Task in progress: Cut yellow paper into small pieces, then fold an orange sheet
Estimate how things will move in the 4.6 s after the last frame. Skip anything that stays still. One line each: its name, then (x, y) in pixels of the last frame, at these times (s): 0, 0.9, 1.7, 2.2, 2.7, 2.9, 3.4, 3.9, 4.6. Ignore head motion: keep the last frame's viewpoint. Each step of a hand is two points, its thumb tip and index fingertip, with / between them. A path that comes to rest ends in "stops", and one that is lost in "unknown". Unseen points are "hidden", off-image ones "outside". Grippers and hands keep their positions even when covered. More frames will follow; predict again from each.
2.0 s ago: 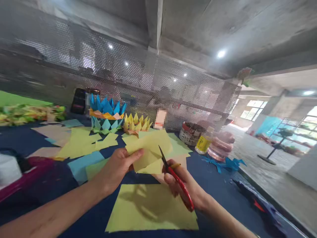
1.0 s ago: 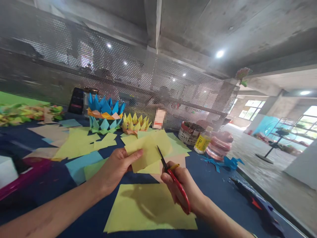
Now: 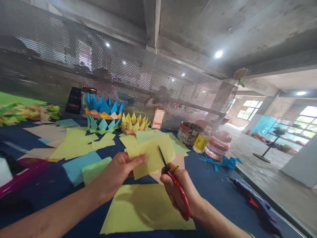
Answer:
red and yellow handled scissors: (172, 178) (172, 177) (172, 177) (172, 177) (179, 167) (181, 165) (186, 164) (184, 167) (186, 165)
small yellow paper square: (147, 157) (148, 163) (149, 166) (150, 166) (141, 155) (134, 146) (135, 155) (141, 152) (142, 158)
small yellow paper scrap: hidden hidden (169, 155) (169, 153) (178, 147) (178, 147) (178, 147) (178, 147) (169, 137)
left hand: (151, 155)/(156, 154) (154, 161)/(158, 159) (158, 167)/(162, 165) (158, 168)/(162, 166) (146, 152)/(148, 153) (139, 146)/(137, 144) (141, 156)/(141, 153) (141, 153)/(137, 154) (135, 158)/(139, 149)
right hand: (159, 174)/(163, 179) (161, 174)/(167, 179) (162, 172)/(167, 180) (162, 173)/(165, 179) (168, 159)/(173, 171) (173, 160)/(179, 165) (188, 164)/(189, 163) (183, 154)/(181, 156) (169, 140)/(170, 140)

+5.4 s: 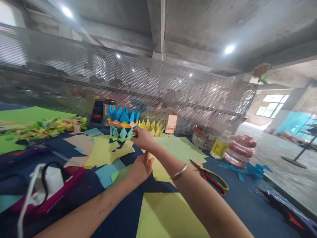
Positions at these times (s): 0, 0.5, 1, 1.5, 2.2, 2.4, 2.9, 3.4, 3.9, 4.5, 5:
small yellow paper square: (156, 155) (153, 149) (154, 154) (154, 152) (151, 143) (166, 162) (167, 172) (170, 175) (170, 178) stops
yellow paper strip: (166, 208) (166, 208) (178, 198) (177, 186) (177, 180) (179, 180) (188, 189) (190, 193) stops
large yellow paper sheet: (167, 223) (167, 223) (167, 223) (179, 201) (178, 197) (179, 197) (181, 200) (179, 202) (177, 196) stops
right hand: (133, 139)/(133, 133) (181, 201)/(179, 187) (186, 201)/(193, 200) (186, 183)/(187, 183) (189, 170)/(184, 171) (190, 170)/(184, 168) (187, 169)/(184, 172) (185, 173)/(185, 176) (185, 175)/(182, 176) (185, 172)/(186, 180) (185, 172)/(185, 179)

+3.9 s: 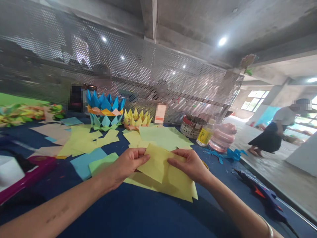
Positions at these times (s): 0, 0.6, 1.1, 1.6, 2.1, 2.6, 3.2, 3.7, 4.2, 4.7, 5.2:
red and yellow handled scissors: (206, 166) (206, 166) (206, 166) (206, 166) (206, 166) (192, 163) (190, 152) (173, 168) (173, 171) stops
small yellow paper square: (154, 163) (153, 163) (153, 163) (152, 174) (151, 173) (140, 143) (134, 137) (132, 135) (140, 144) stops
yellow paper strip: (172, 175) (173, 175) (173, 175) (174, 179) (172, 180) (158, 139) (152, 130) (150, 124) (159, 132) (161, 134) (162, 135)
left hand: (158, 157)/(160, 155) (158, 157)/(160, 156) (157, 159)/(160, 157) (160, 172)/(163, 168) (161, 172)/(152, 179) (146, 145)/(142, 155) (142, 138)/(141, 142) (139, 135)/(141, 140) (148, 143)/(149, 151) (149, 145)/(150, 157) (149, 145)/(151, 159)
right hand: (168, 159)/(166, 160) (168, 156)/(170, 164) (168, 157)/(169, 164) (166, 163)/(166, 169) (167, 161)/(167, 166) (193, 157)/(193, 157) (185, 152)/(184, 145) (162, 170)/(166, 165) (162, 166)/(166, 172) (160, 169)/(166, 172) (160, 169)/(166, 172)

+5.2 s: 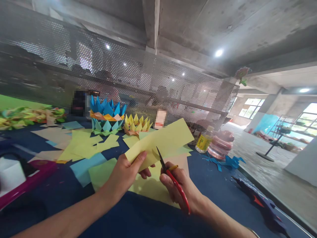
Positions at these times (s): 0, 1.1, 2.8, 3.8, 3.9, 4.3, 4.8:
small yellow paper square: (142, 152) (145, 157) (148, 162) (151, 165) stops
yellow paper strip: (162, 141) (162, 147) (168, 149) (170, 151) (168, 152) (163, 156) (163, 163)
left hand: (149, 151)/(151, 165) (153, 155)/(153, 167) (158, 159)/(155, 171) (161, 164)/(158, 176) (160, 163)/(158, 175) (162, 165)/(158, 178) (161, 165)/(158, 179)

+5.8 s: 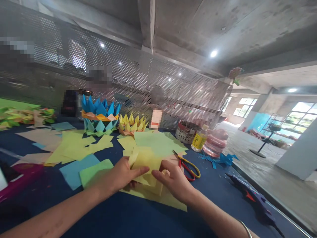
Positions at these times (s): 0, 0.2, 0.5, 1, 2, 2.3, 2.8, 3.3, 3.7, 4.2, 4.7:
small yellow paper square: (137, 161) (137, 155) (134, 148) (128, 143) (142, 153) (143, 155) (147, 159) (148, 162) stops
yellow paper strip: (153, 166) (154, 162) (159, 156) (157, 159) (161, 157) (163, 150) (162, 160) (162, 163) stops
left hand: (151, 167)/(145, 168) (146, 162)/(141, 167) (138, 157)/(135, 152) (134, 148)/(128, 138) (146, 155)/(143, 152) (145, 151)/(145, 151) (147, 154)/(144, 149) (150, 161)/(149, 155) (151, 160)/(150, 161) stops
right hand: (154, 169)/(156, 174) (159, 163)/(161, 169) (165, 158)/(165, 164) (163, 160)/(164, 167) (160, 167)/(168, 169) (171, 152)/(172, 159) (162, 162)/(160, 160) (159, 165)/(159, 163) stops

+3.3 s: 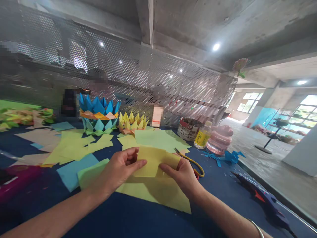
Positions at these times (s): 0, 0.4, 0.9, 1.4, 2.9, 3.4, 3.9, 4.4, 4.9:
red and yellow handled scissors: (192, 165) (192, 165) (192, 165) (192, 165) (179, 156) (172, 168) (169, 173) stops
small yellow paper square: (148, 162) (148, 163) (148, 162) (148, 163) (134, 147) (130, 143) (136, 150) stops
yellow paper strip: (163, 163) (163, 163) (163, 163) (164, 164) (149, 137) (146, 132) (153, 139) stops
left hand: (150, 161)/(149, 154) (150, 160)/(151, 160) (150, 160)/(151, 159) (150, 160)/(152, 159) (141, 149)/(143, 151) (137, 144)/(139, 146) (142, 150)/(145, 151) (144, 152)/(147, 156) (145, 153)/(147, 156)
right hand: (160, 165)/(160, 162) (159, 166)/(159, 161) (160, 166)/(158, 160) (160, 165)/(159, 161) (175, 160)/(172, 153) (166, 164)/(169, 171) (160, 172)/(160, 172) (160, 172)/(161, 173) (159, 171)/(166, 178)

